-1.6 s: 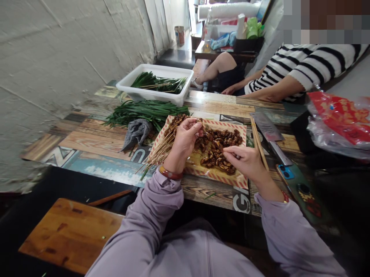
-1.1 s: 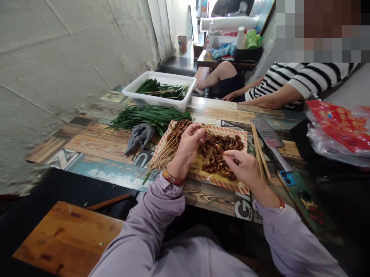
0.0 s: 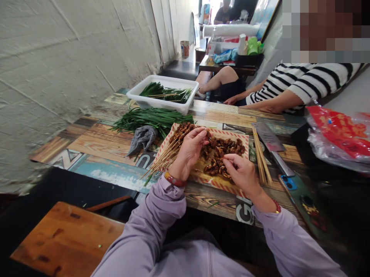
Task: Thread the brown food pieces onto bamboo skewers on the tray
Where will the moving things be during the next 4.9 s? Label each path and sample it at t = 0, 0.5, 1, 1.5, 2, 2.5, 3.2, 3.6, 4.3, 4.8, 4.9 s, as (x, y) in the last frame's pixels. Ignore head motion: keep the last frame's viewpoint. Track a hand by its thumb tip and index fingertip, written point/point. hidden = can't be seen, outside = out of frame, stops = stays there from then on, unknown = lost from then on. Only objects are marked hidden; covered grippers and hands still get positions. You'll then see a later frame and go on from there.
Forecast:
bamboo skewer with brown food pieces: (214, 150) (216, 148) (223, 143) (223, 144) (222, 144) (221, 143) (217, 145) (218, 146) (214, 148) stops
left hand: (209, 132)/(206, 131) (208, 129)/(209, 127) (227, 146)/(225, 145) (228, 146)/(223, 146) (227, 146)/(226, 146) (225, 145)/(226, 144) (213, 134)/(214, 133) (215, 135)/(215, 134) (203, 127)/(205, 126) stops

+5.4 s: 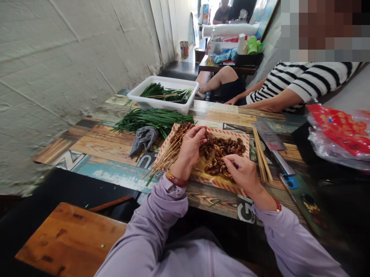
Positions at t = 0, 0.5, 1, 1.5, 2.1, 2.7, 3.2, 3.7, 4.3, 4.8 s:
bamboo skewer with brown food pieces: (213, 148) (214, 148) (215, 147) (214, 147) (221, 144) (238, 138) (246, 140) (206, 144) (186, 144) hidden
left hand: (207, 130)/(206, 128) (208, 130)/(208, 129) (208, 130)/(208, 129) (207, 129)/(206, 127) (220, 137)/(217, 131) (232, 148)/(225, 141) (239, 169)/(235, 173) (190, 155)/(189, 161) (170, 157)/(170, 152) (213, 156)/(212, 148)
right hand: (226, 160)/(223, 163) (226, 160)/(223, 162) (226, 160)/(224, 162) (225, 160)/(223, 162) (229, 157)/(226, 159) (239, 150)/(236, 151) (236, 152)/(235, 155) (236, 152)/(232, 155) (243, 149)/(239, 152) (272, 140)/(267, 142)

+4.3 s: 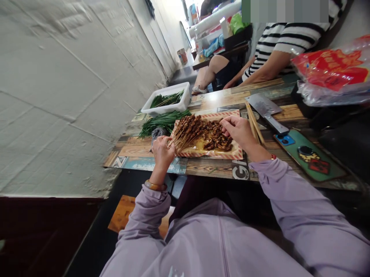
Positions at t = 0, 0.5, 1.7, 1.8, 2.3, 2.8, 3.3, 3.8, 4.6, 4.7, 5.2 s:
bundle of bare bamboo skewers: (254, 123) (254, 123) (254, 118) (253, 110) (238, 109) (240, 109) (244, 108) (257, 113) (247, 113) stops
single bamboo skewer: hidden hidden hidden hidden hidden hidden (231, 116) (208, 90) (232, 114) (230, 118) (226, 117)
left hand: (173, 144)/(173, 141) (199, 134)/(198, 128) (205, 116)/(207, 115) (206, 116)/(208, 115) (216, 124)/(218, 124) (221, 129)/(219, 133) (218, 130)/(216, 133) (202, 119)/(202, 123) (211, 125)/(212, 128) (211, 125)/(212, 128) (202, 120)/(203, 123)
right hand: (221, 122)/(221, 126) (254, 107)/(252, 110) (255, 119)/(256, 117) (254, 114)/(254, 112) (233, 112)/(238, 110) (234, 110)/(242, 111) (239, 108)/(245, 108) (255, 115)/(258, 103) (227, 121)/(225, 119) (226, 122)/(225, 122) (231, 118)/(228, 119)

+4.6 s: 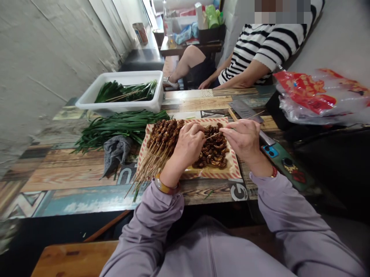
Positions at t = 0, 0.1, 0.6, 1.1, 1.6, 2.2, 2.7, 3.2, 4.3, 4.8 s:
single bamboo skewer: (231, 126) (229, 131) (221, 128) stops
left hand: (206, 138)/(205, 141) (206, 138)/(205, 141) (191, 131)/(191, 133) (190, 134)/(194, 136) (190, 136)/(194, 137) (195, 134)/(200, 134) (195, 139)/(199, 139) (199, 140)/(201, 142) (198, 139)/(199, 141) (198, 149)/(197, 145)

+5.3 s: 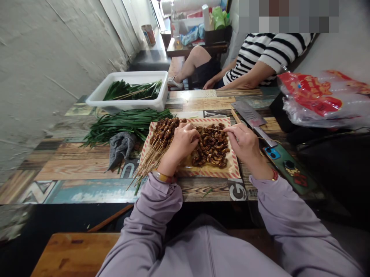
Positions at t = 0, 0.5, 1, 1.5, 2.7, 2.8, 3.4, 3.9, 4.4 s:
single bamboo skewer: (221, 130) (222, 131) (221, 132) (221, 131) (220, 132) (220, 132) (220, 132) (217, 138) (211, 142)
left hand: (198, 139)/(200, 140) (201, 138)/(202, 139) (205, 140)/(207, 137) (207, 140)/(206, 141) (206, 144)/(204, 143) (206, 144)/(205, 143) (197, 126)/(197, 126) (195, 124)/(193, 127) (198, 126)/(196, 128)
right hand: (229, 133)/(223, 132) (228, 133)/(223, 132) (227, 134)/(222, 133) (227, 134)/(221, 133) (227, 134)/(221, 133) (227, 134)/(221, 133) (227, 137)/(220, 133) (223, 141)/(215, 139) (217, 148)/(206, 140)

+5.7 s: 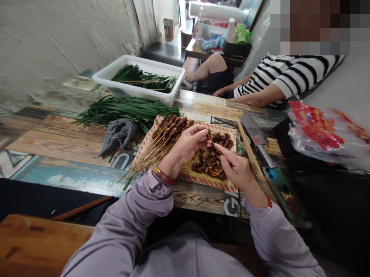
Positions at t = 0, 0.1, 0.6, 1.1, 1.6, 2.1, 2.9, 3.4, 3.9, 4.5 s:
left hand: (211, 132)/(207, 132) (212, 132)/(207, 133) (212, 134)/(207, 132) (209, 130)/(204, 132) (209, 130)/(204, 131) (209, 131)/(204, 132) (211, 133)/(204, 131) (213, 135)/(207, 132) (215, 136)/(209, 134) (214, 134)/(215, 134)

